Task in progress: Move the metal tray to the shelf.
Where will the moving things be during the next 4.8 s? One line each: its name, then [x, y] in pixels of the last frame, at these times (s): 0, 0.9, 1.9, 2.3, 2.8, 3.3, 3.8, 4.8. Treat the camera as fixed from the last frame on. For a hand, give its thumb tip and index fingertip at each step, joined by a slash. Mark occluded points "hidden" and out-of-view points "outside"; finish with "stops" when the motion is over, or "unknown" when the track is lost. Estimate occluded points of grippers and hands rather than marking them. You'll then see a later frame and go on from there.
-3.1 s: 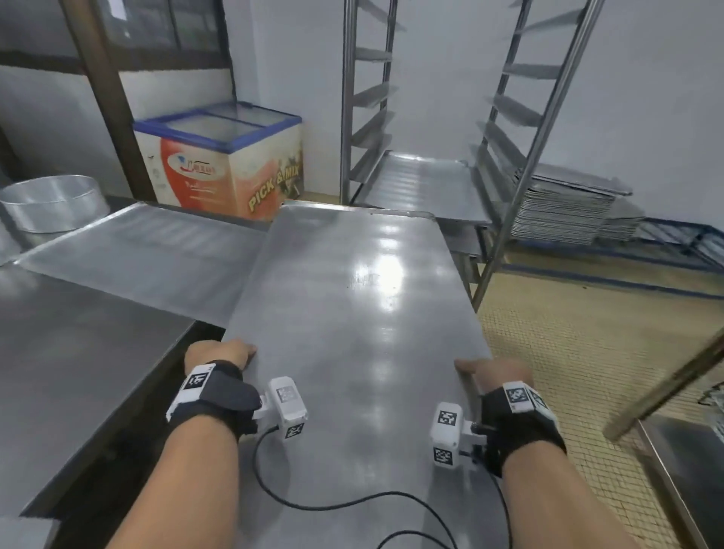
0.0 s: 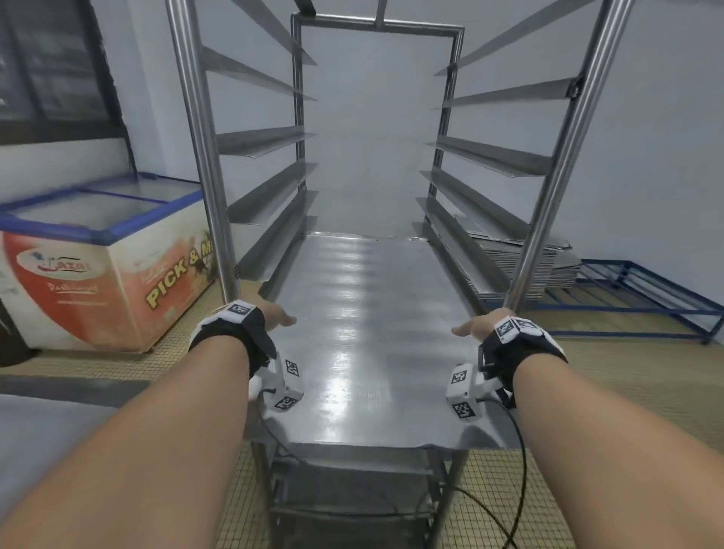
flat metal baking tray: [368, 323] [368, 327] [376, 273] [378, 266] [376, 264] [368, 266] [366, 280] hidden
flat metal baking tray: [40, 436] [40, 436] [40, 436] [40, 436] [40, 436] [40, 436] [40, 436] outside
left hand: [294, 328]/[264, 315] [289, 428]/[315, 385] [309, 341]/[333, 309] [313, 329]/[335, 299] [310, 327]/[329, 296] [300, 360]/[302, 310] [154, 482]/[143, 460] outside
right hand: [454, 331]/[479, 333] [447, 427]/[430, 393] [426, 346]/[419, 329] [422, 334]/[416, 320] [418, 331]/[411, 312] [401, 341]/[404, 319] [276, 401]/[268, 381] [163, 488]/[173, 468]

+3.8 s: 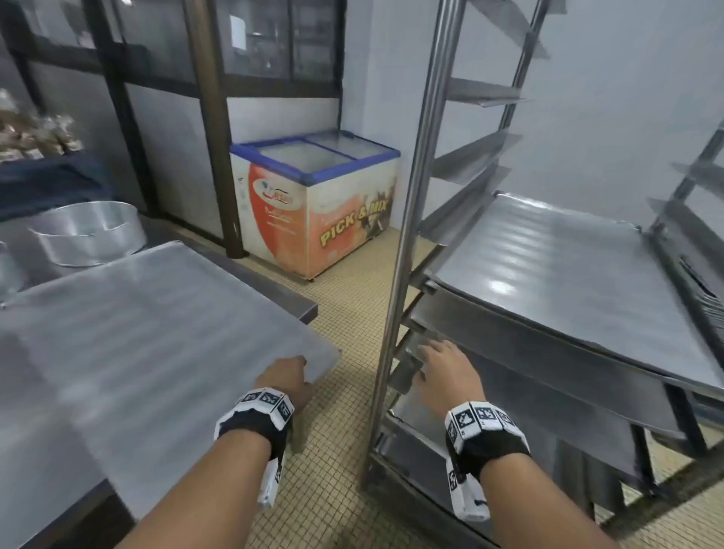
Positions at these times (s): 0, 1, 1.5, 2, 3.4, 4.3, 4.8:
flat metal baking tray: [158, 351] [207, 364] [145, 422] outside hidden hidden hidden
left hand: [306, 382]/[302, 361] [215, 510]/outside outside outside unknown
right hand: [420, 365]/[417, 343] [307, 389]/[317, 378] [271, 434]/[280, 418] outside/[192, 515] outside outside outside

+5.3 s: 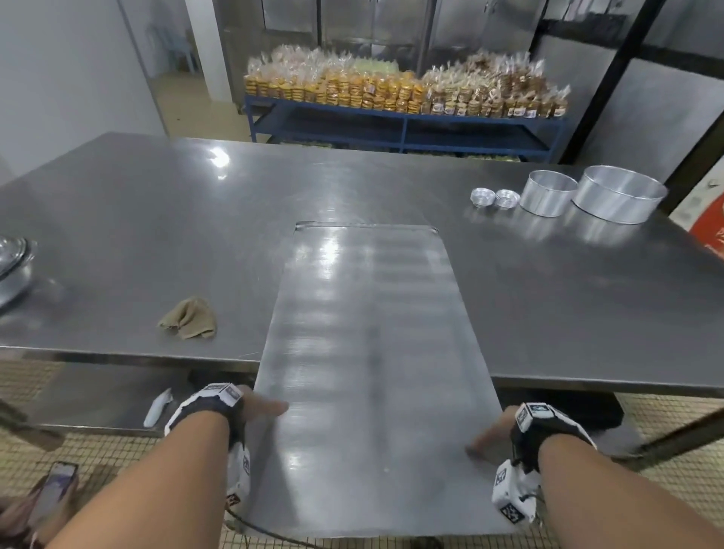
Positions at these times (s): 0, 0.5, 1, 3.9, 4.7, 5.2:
flat metal baking tray: [371, 362] [374, 355] [392, 385] hidden hidden hidden
left hand: [292, 408]/[258, 417] [306, 372]/[276, 377] [316, 401]/[288, 403] unknown
right hand: [467, 446]/[489, 435] [454, 385]/[468, 394] [484, 438]/[508, 449] unknown

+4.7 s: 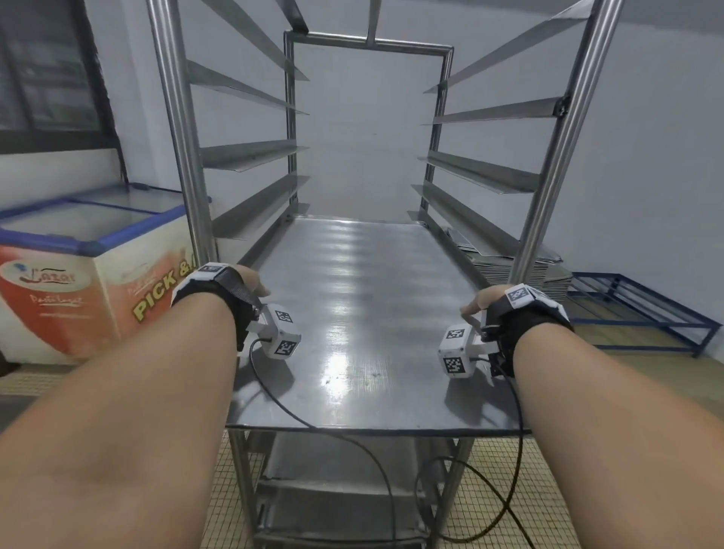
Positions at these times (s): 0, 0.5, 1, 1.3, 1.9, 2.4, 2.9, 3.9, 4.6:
flat metal baking tray: hidden [356, 317] [355, 328] [361, 305] [362, 262] [362, 250] [365, 246] [355, 188] [355, 188]
tall steel tray rack: [360, 249] [360, 249] [360, 249] [360, 249] [360, 249] [360, 249] [360, 249] [370, 209] [369, 193]

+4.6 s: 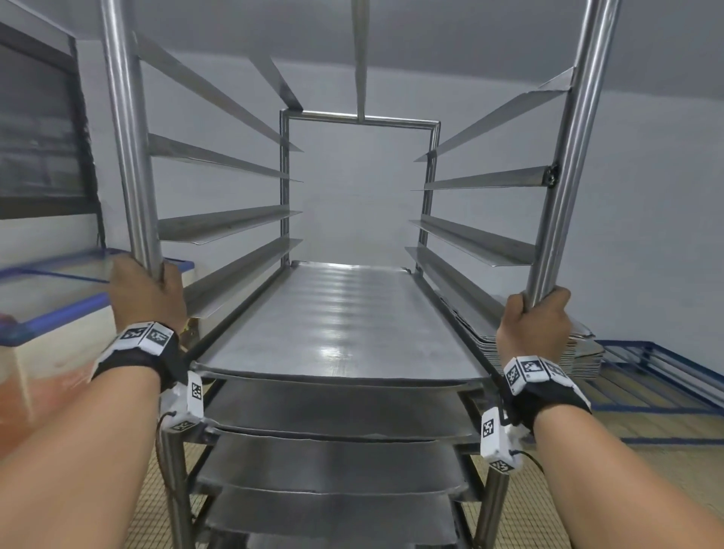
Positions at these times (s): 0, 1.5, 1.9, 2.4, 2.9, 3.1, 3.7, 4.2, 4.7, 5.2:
tall steel tray rack: [345, 289] [361, 250] [364, 245] [359, 237] [350, 231] [347, 231] [347, 230] [348, 229] [351, 227] [351, 224]
left hand: [161, 261]/[140, 270] [280, 226]/[270, 230] [293, 225]/[283, 227] [295, 220]/[287, 223] [294, 217]/[286, 220] [293, 216]/[286, 219] [297, 214]/[291, 216] [301, 212]/[295, 214] [307, 211]/[302, 213] [308, 210]/[302, 212]
right hand: [526, 296]/[541, 300] [451, 246]/[459, 248] [442, 240]/[449, 241] [426, 234]/[431, 235] [409, 229]/[414, 229] [405, 228]/[409, 228] [400, 225]/[405, 226] [397, 223]/[401, 223] stops

